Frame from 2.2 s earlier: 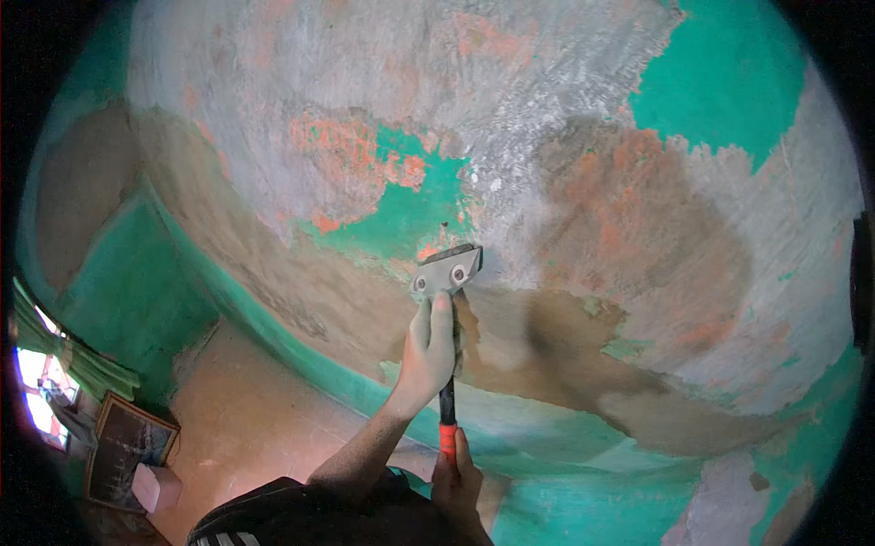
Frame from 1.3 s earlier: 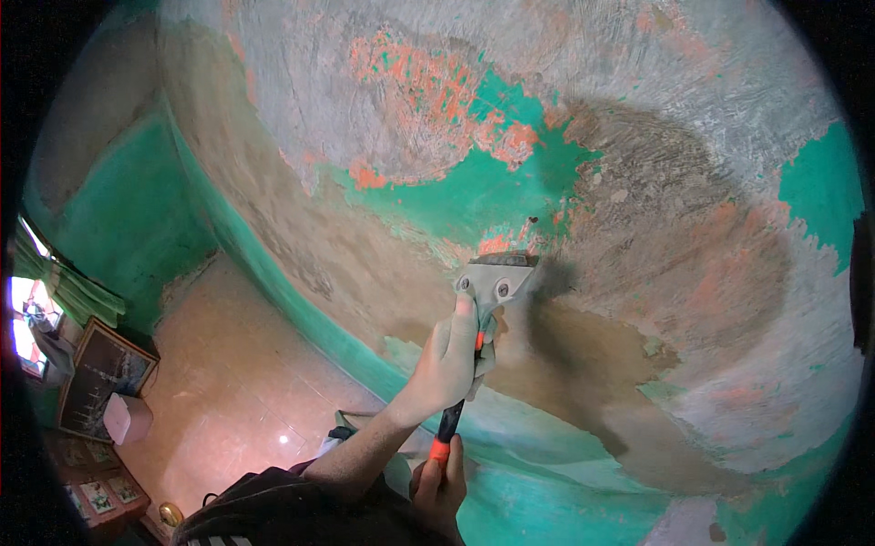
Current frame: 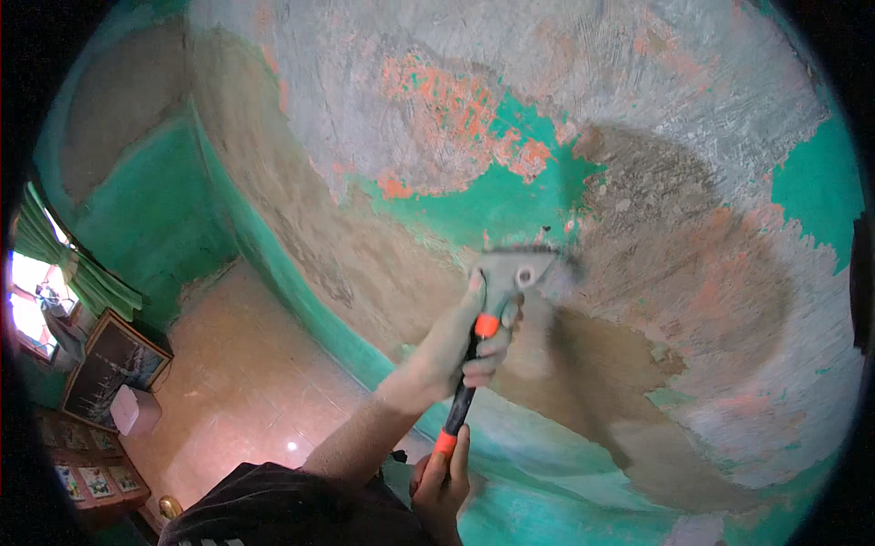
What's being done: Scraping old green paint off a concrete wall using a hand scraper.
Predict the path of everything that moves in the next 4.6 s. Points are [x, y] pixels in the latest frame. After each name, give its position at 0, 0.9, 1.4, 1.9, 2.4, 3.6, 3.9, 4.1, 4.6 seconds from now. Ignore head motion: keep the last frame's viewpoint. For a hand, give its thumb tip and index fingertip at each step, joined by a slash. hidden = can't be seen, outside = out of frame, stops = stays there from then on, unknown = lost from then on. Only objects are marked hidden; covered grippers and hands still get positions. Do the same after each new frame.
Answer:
hand scraper with grey head and black-orange handle: [480, 343] [475, 354] [471, 346] [464, 331] [469, 331] [478, 348] [475, 352] [475, 347] [471, 339]
left hand: [470, 273]/[513, 321] [474, 278]/[493, 336] [472, 279]/[498, 335] [461, 267]/[480, 326] [462, 264]/[485, 323] [470, 276]/[491, 337] [469, 275]/[491, 338] [473, 275]/[494, 338] [457, 272]/[486, 324]
right hand: [438, 451]/[463, 425] [434, 454]/[460, 425] [429, 447]/[455, 417] [427, 435]/[449, 405] [442, 438]/[463, 406] [437, 447]/[463, 417] [435, 447]/[462, 416] [440, 442]/[464, 412] [442, 438]/[457, 409]

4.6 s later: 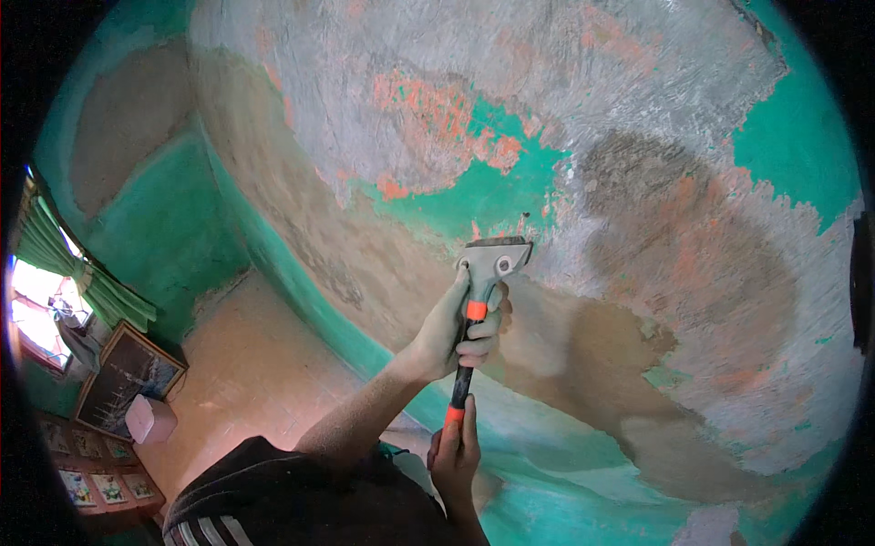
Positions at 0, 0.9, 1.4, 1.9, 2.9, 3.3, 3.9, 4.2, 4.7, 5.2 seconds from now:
hand scraper with grey head and black-orange handle: [473, 329] [463, 333] [461, 315] [460, 328] [472, 341] [470, 335] [472, 346] [476, 339] [477, 343] [471, 353]
left hand: [456, 266]/[484, 312] [454, 273]/[477, 316] [448, 246]/[473, 298] [451, 261]/[480, 310] [462, 275]/[486, 326] [457, 266]/[490, 317] [466, 278]/[502, 326] [465, 268]/[492, 321] [465, 275]/[495, 327] [464, 283]/[488, 333]

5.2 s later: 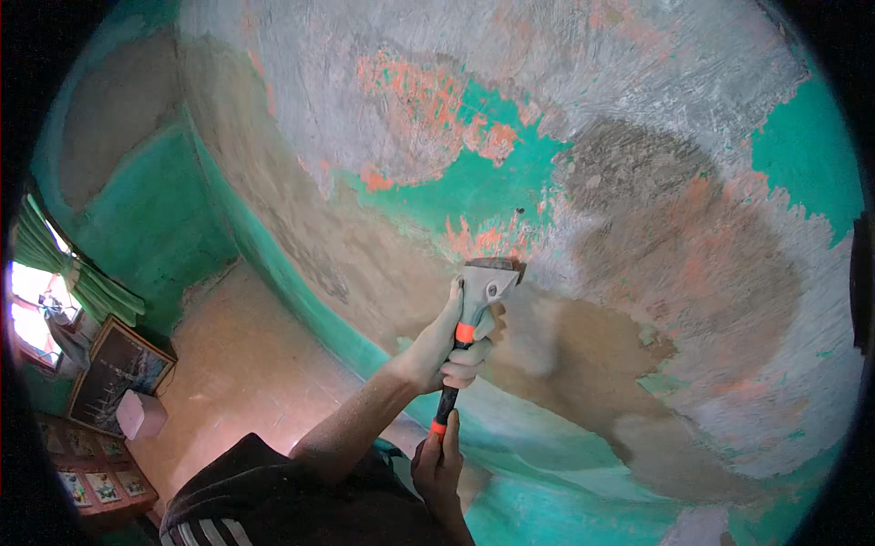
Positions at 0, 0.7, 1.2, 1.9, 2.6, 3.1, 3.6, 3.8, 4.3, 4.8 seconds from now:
hand scraper with grey head and black-orange handle: [459, 349] [456, 326] [459, 332] [457, 320] [455, 324] [452, 320] [444, 290] [442, 278] [449, 316] [459, 327]
left hand: [453, 276]/[478, 331] [440, 252]/[472, 310] [446, 259]/[485, 312] [444, 250]/[482, 303] [443, 252]/[478, 301] [436, 242]/[464, 297] [425, 211]/[461, 267] [424, 208]/[469, 264] [434, 241]/[478, 285] [436, 261]/[475, 303]
right hand: [432, 437]/[454, 409] [432, 430]/[453, 400] [430, 430]/[457, 402] [430, 420]/[452, 391] [426, 427]/[446, 397] [426, 420]/[450, 389] [417, 411]/[446, 376] [417, 405]/[443, 368] [432, 422]/[452, 388] [439, 427]/[461, 396]

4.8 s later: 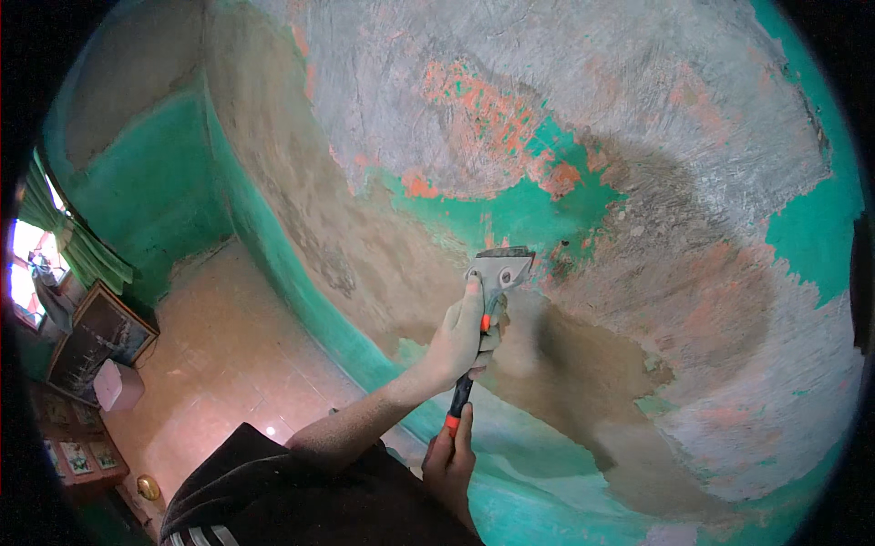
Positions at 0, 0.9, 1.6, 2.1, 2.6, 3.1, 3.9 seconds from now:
hand scraper with grey head and black-orange handle: [480, 340] [472, 336] [474, 306] [470, 332] [466, 297] [467, 324] [469, 321]
left hand: [471, 277]/[501, 320] [467, 249]/[492, 305] [471, 238]/[498, 295] [471, 250]/[485, 313] [469, 229]/[486, 291] [476, 255]/[487, 316] [474, 242]/[485, 303]
right hand: [446, 432]/[469, 404] [435, 425]/[462, 394] [438, 414]/[463, 383] [428, 414]/[454, 385] [422, 404]/[448, 371] stops

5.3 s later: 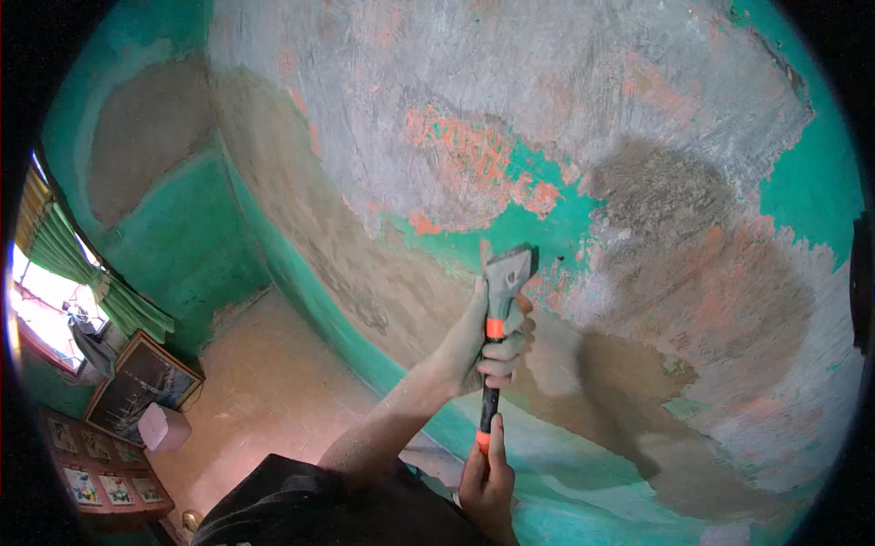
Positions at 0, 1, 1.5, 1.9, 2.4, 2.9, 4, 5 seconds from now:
hand scraper with grey head and black-orange handle: [494, 345] [488, 316] [484, 325] [479, 316] [483, 312] [473, 339] [492, 351] [485, 350]
left hand: [475, 273]/[506, 322] [470, 251]/[508, 303] [473, 253]/[506, 311] [470, 242]/[492, 303] [473, 248]/[501, 308] [439, 276]/[484, 302] [477, 294]/[503, 344] [478, 286]/[510, 327]
right hand: [475, 447]/[497, 412] [469, 437]/[491, 401] [456, 432]/[479, 397] [450, 425]/[476, 388] [458, 425]/[478, 389] [476, 436]/[503, 410] [471, 461]/[495, 423] [452, 451]/[478, 417]

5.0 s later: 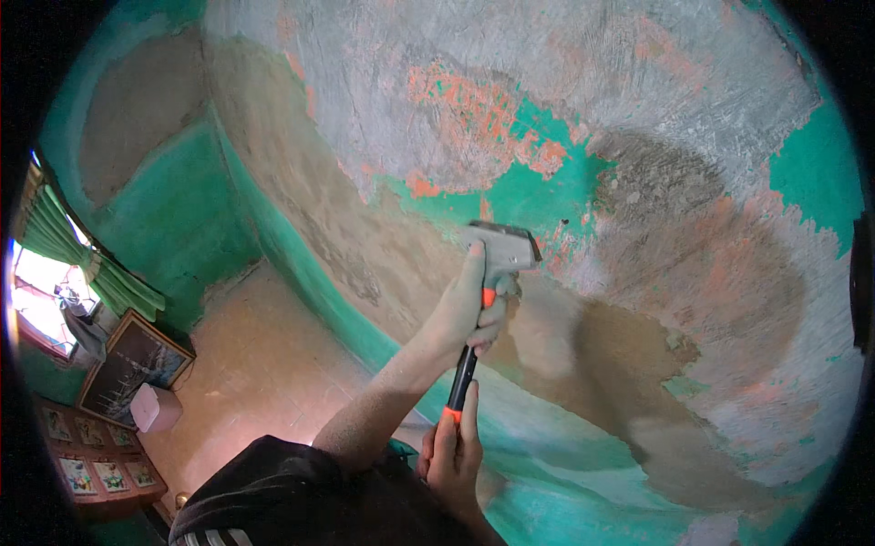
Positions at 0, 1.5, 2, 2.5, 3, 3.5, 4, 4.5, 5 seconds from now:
hand scraper with grey head and black-orange handle: [483, 315] [496, 319] [500, 318] [485, 305] [473, 306] [468, 299] [466, 287] [465, 294] [477, 298]
left hand: [477, 247]/[509, 291] [484, 241]/[525, 280] [479, 233]/[521, 272] [474, 224]/[519, 277] [477, 235]/[503, 293] [471, 230]/[497, 281] [469, 220]/[489, 276] [471, 217]/[490, 273] [472, 221]/[509, 272]
right hand: [447, 423]/[474, 387] [458, 425]/[486, 388] [468, 428]/[491, 388] [448, 410]/[476, 372] [429, 403]/[453, 370] [426, 400]/[445, 366] [422, 398]/[445, 361] [418, 405]/[442, 368] [451, 409]/[476, 372]

